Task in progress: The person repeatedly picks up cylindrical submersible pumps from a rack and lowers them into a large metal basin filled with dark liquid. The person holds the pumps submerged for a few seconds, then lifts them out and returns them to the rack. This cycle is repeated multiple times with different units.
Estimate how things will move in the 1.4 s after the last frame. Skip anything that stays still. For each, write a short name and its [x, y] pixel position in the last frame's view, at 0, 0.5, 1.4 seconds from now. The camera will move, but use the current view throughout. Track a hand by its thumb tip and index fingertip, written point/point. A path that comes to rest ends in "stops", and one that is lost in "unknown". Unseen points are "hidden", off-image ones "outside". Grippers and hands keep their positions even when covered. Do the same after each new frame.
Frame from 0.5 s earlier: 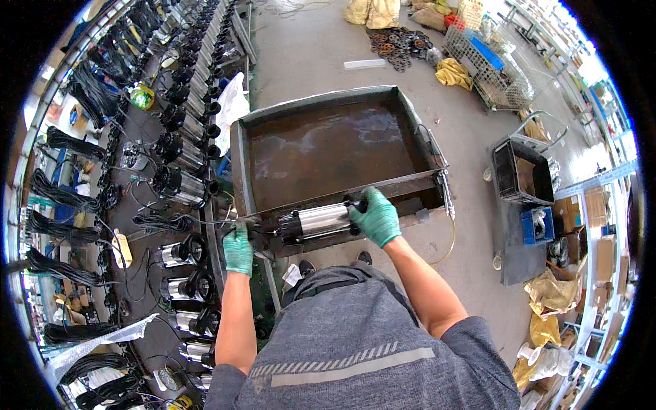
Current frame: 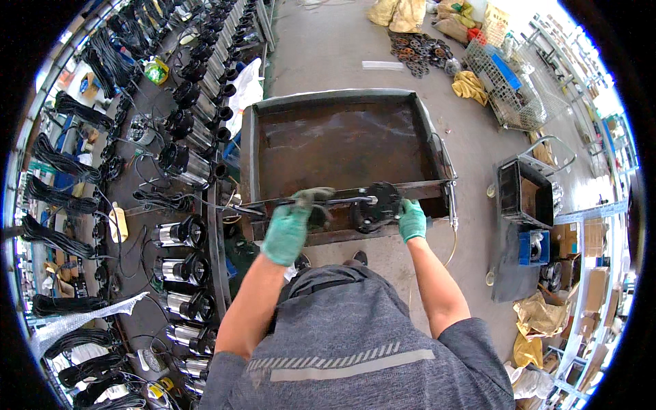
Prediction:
steel and black submersible pump: [380, 207] [357, 207] [333, 220]
left hand: [303, 192]/[325, 195] [250, 192]/[274, 195] [181, 193]/[168, 203]
right hand: [398, 206]/[401, 202] [398, 205]/[393, 195] [368, 204]/[361, 199]

